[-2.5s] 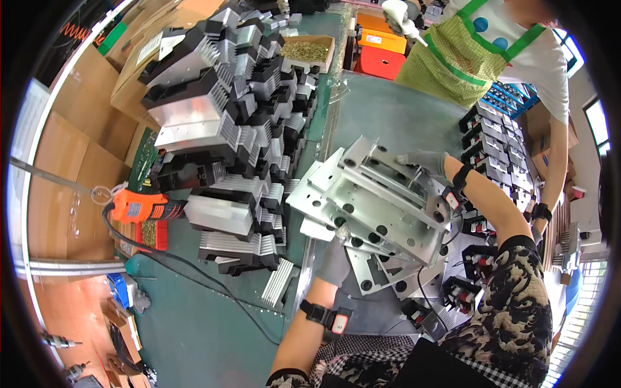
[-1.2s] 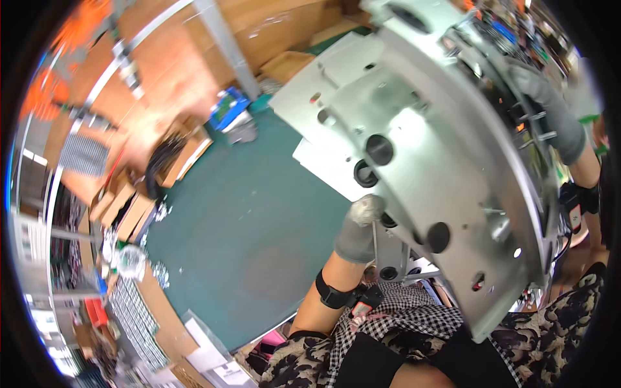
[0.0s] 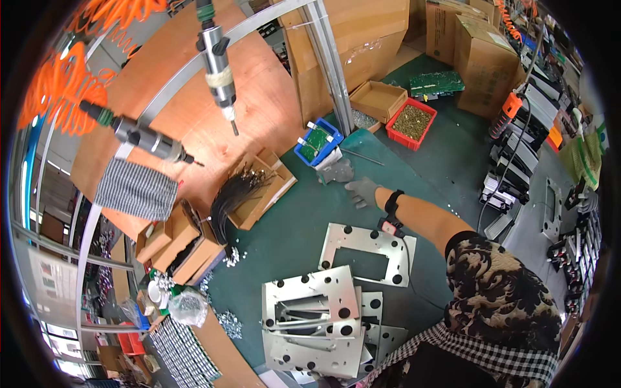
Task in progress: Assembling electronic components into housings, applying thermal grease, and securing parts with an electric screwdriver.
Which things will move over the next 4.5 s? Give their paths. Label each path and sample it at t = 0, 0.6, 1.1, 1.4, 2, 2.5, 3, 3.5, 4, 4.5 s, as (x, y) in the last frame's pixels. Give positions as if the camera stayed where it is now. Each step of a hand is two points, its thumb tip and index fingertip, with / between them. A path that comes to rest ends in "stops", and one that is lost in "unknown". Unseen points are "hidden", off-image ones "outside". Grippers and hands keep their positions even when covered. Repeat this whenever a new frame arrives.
stack of metal frame plates: (315, 325) (315, 325) (315, 325) (315, 325) (318, 314) (319, 308) (344, 302) (345, 310) (322, 310) (315, 298)
metal frame plate: (551, 209) (551, 209) (551, 209) (551, 209) (551, 209) (551, 209) (540, 177) (534, 196) (390, 192) (392, 174)
gray rag: (335, 173) (335, 163) (362, 148) stops
thin metal rod: (364, 157) (364, 157) (390, 153) (402, 147) hidden hidden hidden hidden hidden hidden
left hand: (298, 355)/(319, 352) (275, 343)/(297, 342) (291, 360)/(314, 353) (303, 367)/(325, 357) (342, 367)/(349, 361) (305, 359)/(309, 351) (394, 324)/(390, 320) (391, 309)/(391, 303) (345, 304)/(347, 295) (371, 183)/(367, 176)
right hand: (346, 186)/(349, 188) (328, 151)/(326, 156) (398, 167)/(399, 165) (417, 156)/(418, 155) (356, 291)/(360, 280) (531, 216)/(530, 211) (526, 196)/(531, 179) (512, 266)/(524, 234) (430, 195)/(413, 198) (416, 177)/(413, 158)

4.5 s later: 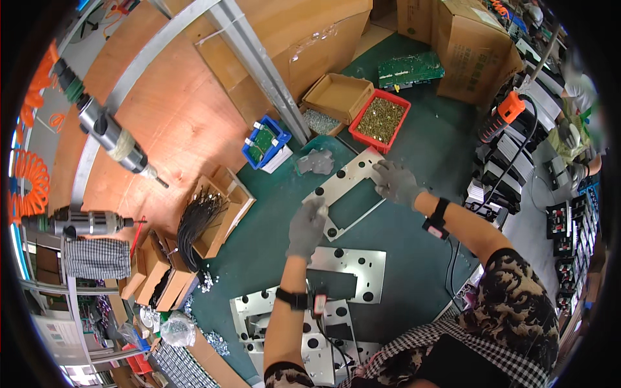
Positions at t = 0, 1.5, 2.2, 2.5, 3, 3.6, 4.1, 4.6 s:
stack of metal frame plates: (277, 335) (283, 344) (274, 349) (271, 350) (267, 361) (266, 374) stops
metal frame plate: (344, 274) (335, 274) (359, 230) stops
metal frame plate: (349, 194) (329, 181) stops
metal frame plate: hidden hidden (319, 332) (322, 331) (414, 283) (395, 269) stops
metal frame plate: hidden hidden hidden hidden (369, 301) (403, 317) (427, 317) (417, 320)
left hand: (325, 209)/(321, 199) (339, 318)/(334, 305) (303, 318)/(296, 302) (296, 321)/(289, 306) (310, 328)/(307, 318) (388, 344)/(382, 342) (403, 346)/(400, 344) (376, 341)/(371, 331)
right hand: (381, 189)/(377, 167) (346, 273)/(333, 246) (368, 211)/(350, 199) (333, 323)/(332, 318) (447, 257)/(440, 264) (425, 265)/(417, 266) (451, 238)/(452, 233) (409, 288)/(406, 274)

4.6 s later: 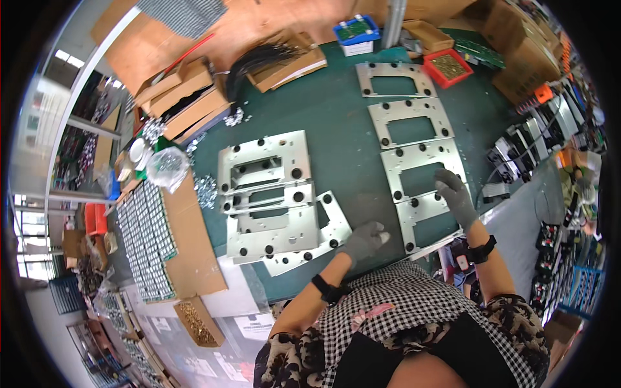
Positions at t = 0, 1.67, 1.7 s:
metal frame plate: (434, 219) (430, 203) (430, 203)
left hand: (384, 234)/(377, 228) (255, 139)/(266, 136) (251, 140)/(261, 139)
right hand: (435, 185)/(434, 176) (364, 126)/(360, 124) (366, 133)/(362, 131)

